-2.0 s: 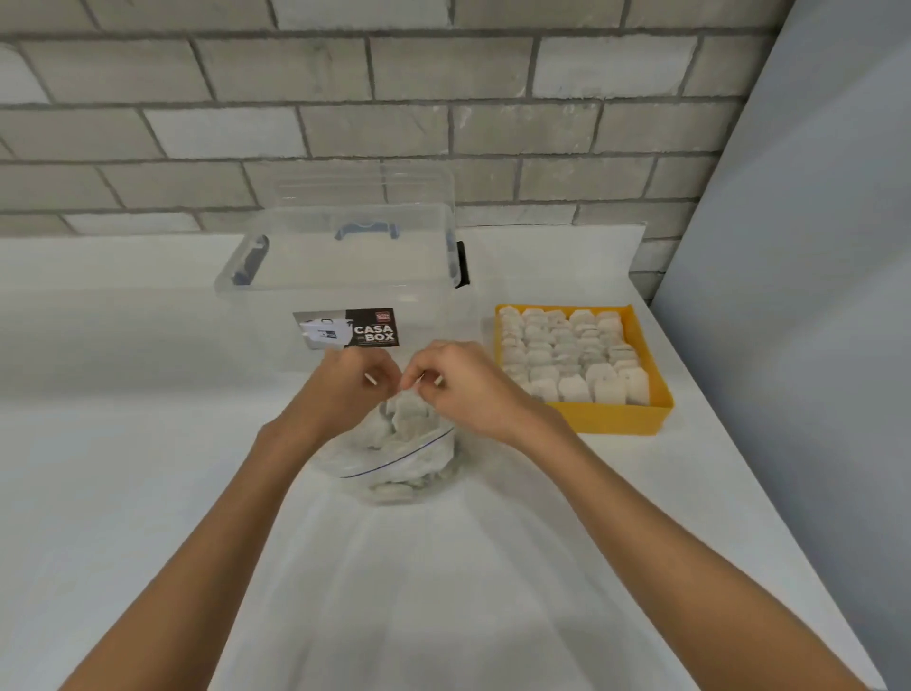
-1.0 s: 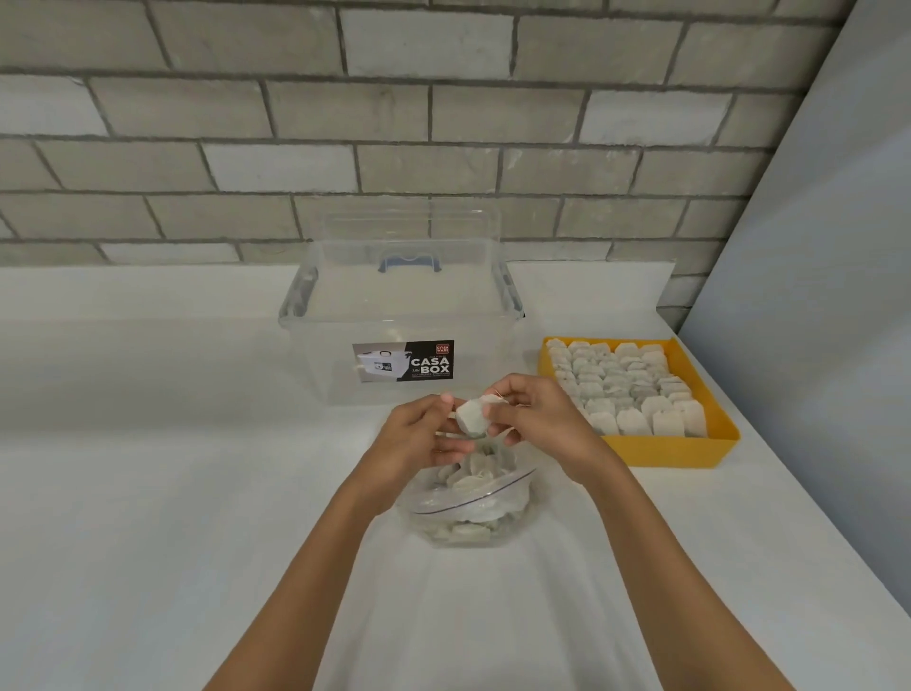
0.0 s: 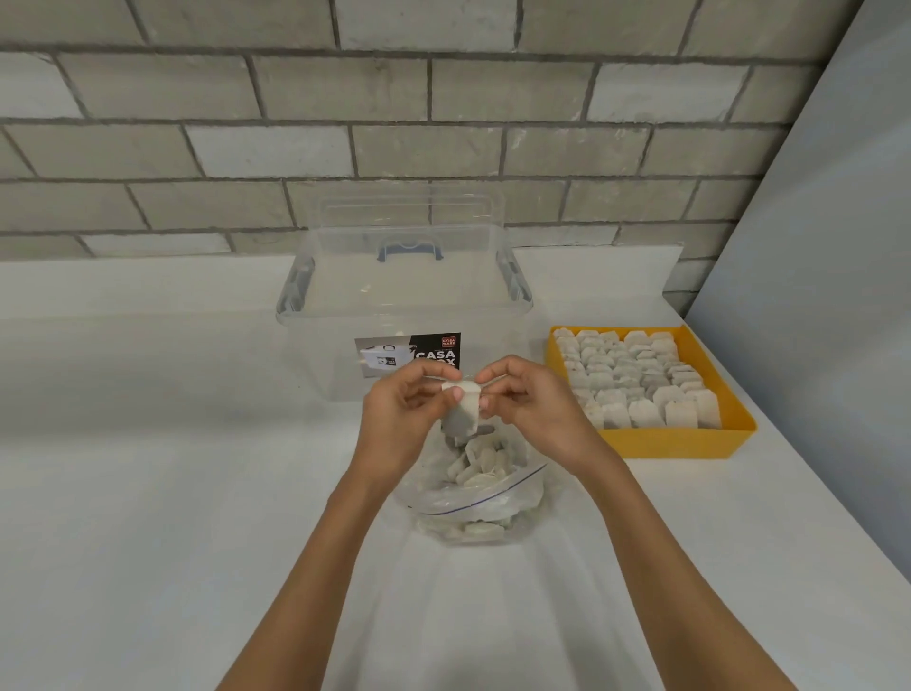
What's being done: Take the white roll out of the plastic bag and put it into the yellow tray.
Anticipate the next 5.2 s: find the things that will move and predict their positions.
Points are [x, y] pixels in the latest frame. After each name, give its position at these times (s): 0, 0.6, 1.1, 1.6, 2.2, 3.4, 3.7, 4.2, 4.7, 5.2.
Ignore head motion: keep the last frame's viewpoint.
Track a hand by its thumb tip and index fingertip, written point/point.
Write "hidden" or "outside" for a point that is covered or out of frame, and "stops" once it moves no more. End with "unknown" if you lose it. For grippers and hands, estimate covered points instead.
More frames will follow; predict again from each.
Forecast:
white tea bag pouch: [461, 407] [433, 410] [465, 371] [589, 379] [618, 394] [688, 408] [683, 415] stops
white tea bag pouch: hidden [478, 440] [505, 405] [590, 344] [711, 412] stops
left hand: [461, 393]/[460, 377] [434, 396]/[435, 383] [474, 382]/[474, 358] [591, 358]/[575, 373] [620, 380]/[630, 371] [682, 393]/[686, 394] [662, 410]/[678, 413] [647, 366]/[650, 359] [467, 397]/[475, 390] [438, 462]/[442, 433]
right hand: [483, 402]/[477, 385] [489, 420]/[471, 430] [521, 387]/[503, 367] [596, 332]/[586, 323] [718, 392]/[709, 392] [746, 395]/[721, 370] [746, 394]/[722, 370] [736, 386]/[722, 364] [531, 373]/[510, 371] [487, 442]/[467, 424]

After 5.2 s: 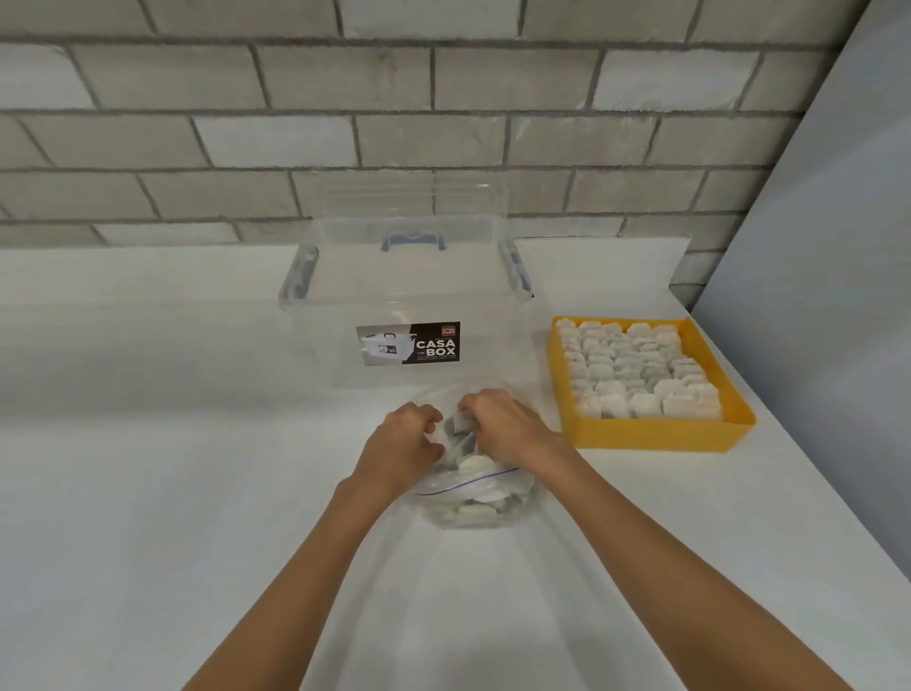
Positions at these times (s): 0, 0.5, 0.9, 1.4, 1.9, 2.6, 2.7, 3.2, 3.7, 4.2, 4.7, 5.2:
white tea bag pouch: hidden hidden [450, 402] [466, 387] [459, 381] [439, 371] [435, 374] [411, 387] [469, 407] [505, 371] [596, 301] [570, 334]
white tea bag pouch: hidden hidden hidden hidden hidden hidden hidden [451, 426] [470, 362] [497, 322] [637, 279] [595, 335]
left hand: [436, 449]/[440, 421] [437, 441]/[446, 437] [452, 402]/[465, 425] [475, 406]/[471, 380] [456, 365]/[458, 356] [439, 348]/[441, 349] [436, 350]/[439, 353] [399, 363]/[412, 367] [477, 381]/[473, 385] [501, 346]/[500, 352] [592, 282]/[599, 275] [562, 308]/[569, 311]
right hand: [485, 431]/[465, 412] [459, 419]/[466, 411] [463, 427]/[449, 419] [475, 398]/[472, 390] [473, 395]/[465, 383] [465, 420]/[458, 419] [452, 428]/[461, 422] [449, 430]/[457, 419] [462, 354]/[474, 348] [507, 301]/[510, 300] [653, 257]/[639, 260] [611, 312]/[596, 315]

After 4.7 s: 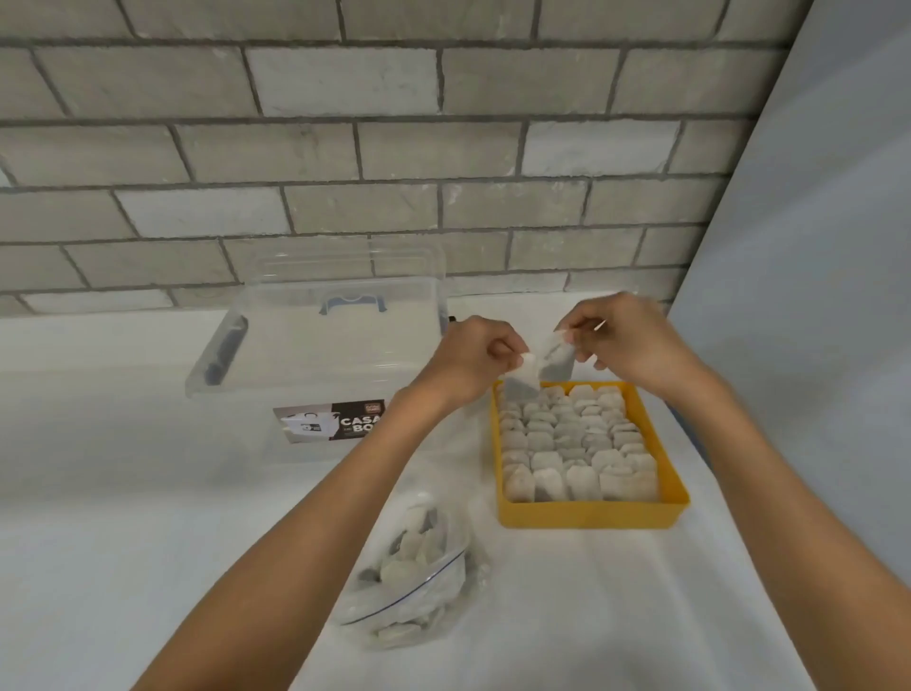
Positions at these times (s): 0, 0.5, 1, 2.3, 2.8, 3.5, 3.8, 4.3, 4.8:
white tea bag pouch: [521, 378] [511, 398] stops
white tea bag pouch: [557, 358] [537, 399] [542, 399] [535, 397] stops
white tea bag pouch: hidden hidden hidden hidden [395, 518] [432, 475] [501, 415] [575, 400] [562, 402]
white tea bag pouch: hidden hidden hidden hidden hidden [476, 466] [556, 425] [615, 399] [600, 406]
left hand: [515, 358]/[524, 350] [502, 372]/[510, 374] [499, 373]/[508, 363] [398, 578]/[393, 571] [387, 501]/[387, 501] [425, 445]/[424, 441] [494, 389]/[496, 388] [572, 379]/[575, 379] [551, 384]/[555, 386]
right hand: [574, 333]/[560, 336] [551, 376]/[537, 378] [552, 372]/[539, 376] [447, 548]/[421, 540] [404, 536]/[404, 535] [470, 467]/[468, 485] [562, 422]/[557, 415] [624, 390]/[621, 386] [609, 395]/[601, 397]

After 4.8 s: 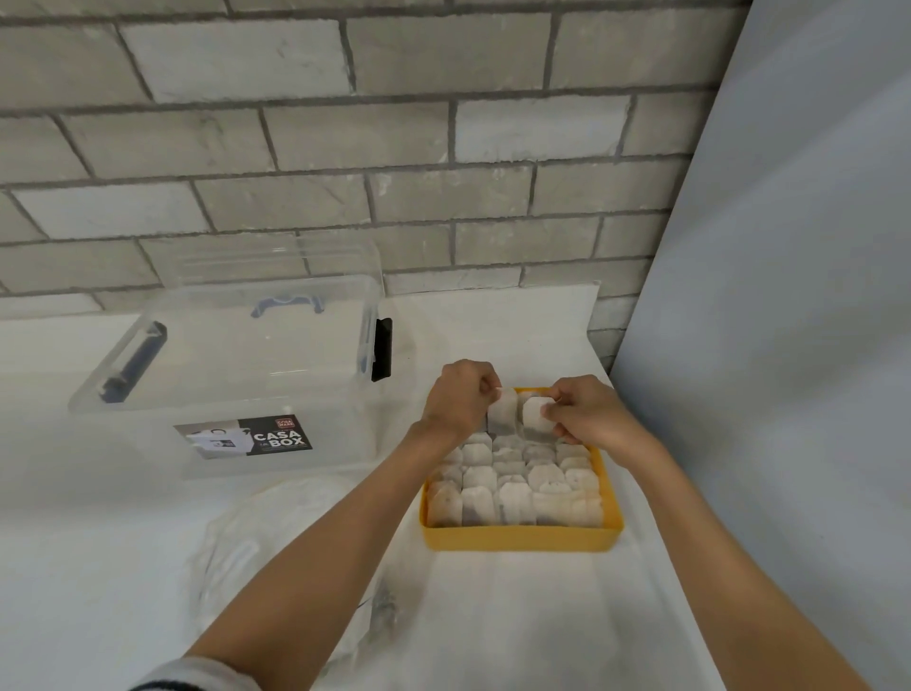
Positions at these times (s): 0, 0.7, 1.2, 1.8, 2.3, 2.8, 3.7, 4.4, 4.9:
white tea bag pouch: hidden hidden hidden hidden hidden [305, 532] [553, 400] [559, 411] hidden
white tea bag pouch: hidden hidden hidden hidden hidden [295, 518] [457, 449] [467, 447] [477, 433]
left hand: [490, 392]/[495, 394] [483, 394]/[493, 393] [498, 375]/[494, 360] [301, 512]/[316, 515] [318, 572]/[311, 568] [284, 510]/[281, 515] [445, 438]/[446, 433] [456, 436]/[459, 433] [469, 443]/[465, 431]
right hand: [548, 405]/[541, 407] [558, 395]/[548, 388] [551, 379]/[547, 368] [349, 496]/[338, 497] [349, 543]/[328, 539] [278, 547]/[293, 490] [578, 381]/[565, 376] [580, 388]/[580, 385] [483, 407]/[481, 410]

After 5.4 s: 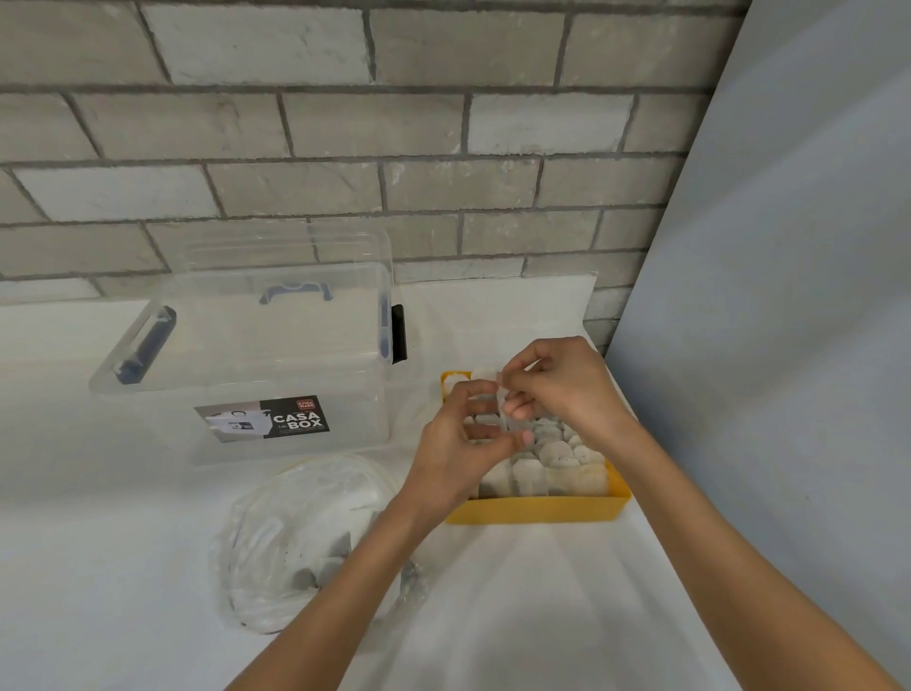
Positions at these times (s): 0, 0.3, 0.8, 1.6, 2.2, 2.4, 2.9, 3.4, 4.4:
white tea bag pouch: [503, 409] [485, 411] [474, 401] [460, 416] stops
white tea bag pouch: hidden hidden hidden hidden hidden hidden [312, 543] [325, 493] [284, 510]
left hand: [527, 430]/[500, 388] [496, 429]/[495, 408] [424, 434]/[435, 417] [403, 429]/[412, 417] [302, 562]/[318, 554] [342, 573]/[341, 554] [291, 531]/[280, 535] [330, 538]/[321, 489] [279, 484]/[284, 483]
right hand: [503, 379]/[503, 377] [485, 381]/[486, 371] [491, 383]/[478, 386] [483, 385]/[471, 381] [355, 553]/[334, 549] [363, 563]/[346, 544] [366, 538]/[349, 524] [339, 487]/[327, 480] [365, 522]/[337, 509]

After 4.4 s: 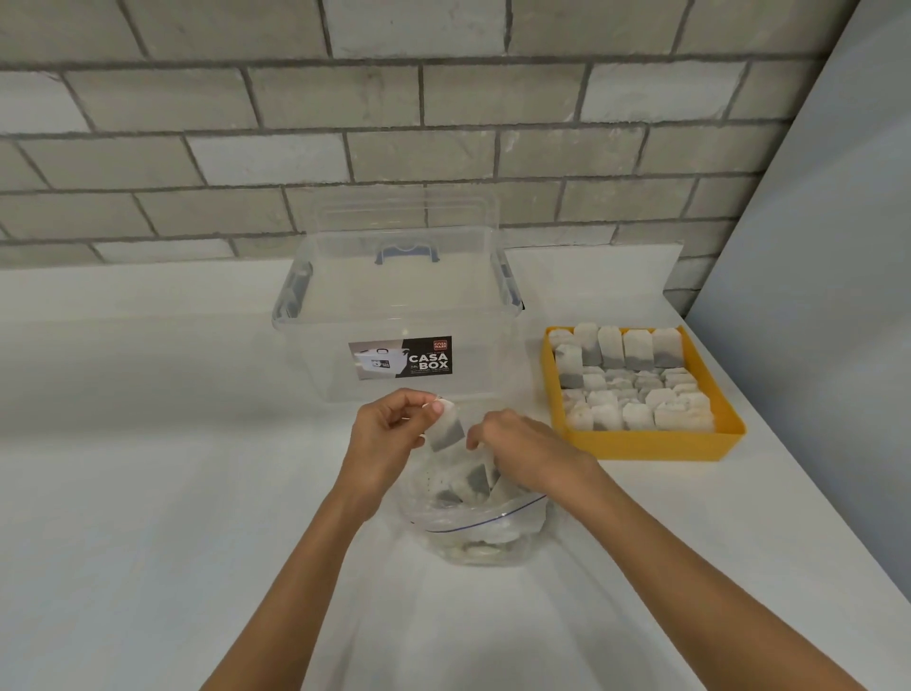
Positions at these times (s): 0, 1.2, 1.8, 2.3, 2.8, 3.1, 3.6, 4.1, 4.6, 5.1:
white tea bag pouch: [444, 426] [500, 402] [556, 378] [559, 365] [567, 364] [582, 350] [615, 368] stops
white tea bag pouch: hidden [514, 371] [571, 326] [595, 368] stops
left hand: [439, 403]/[441, 404] [501, 369]/[497, 367] [558, 362]/[556, 357] [557, 359]/[561, 349] [563, 366]/[569, 343] [580, 350]/[590, 322] [561, 350]/[559, 320] [563, 362]/[568, 335] [503, 428]/[512, 417] [480, 537]/[475, 494]
right hand: [500, 446]/[470, 437] [521, 355]/[518, 356] [581, 299]/[568, 296] [610, 346]/[595, 348] [615, 335]/[604, 331] [591, 334]/[587, 334] [638, 365]/[634, 375] [629, 357]/[631, 349] [523, 384]/[511, 382] [524, 528]/[530, 515]

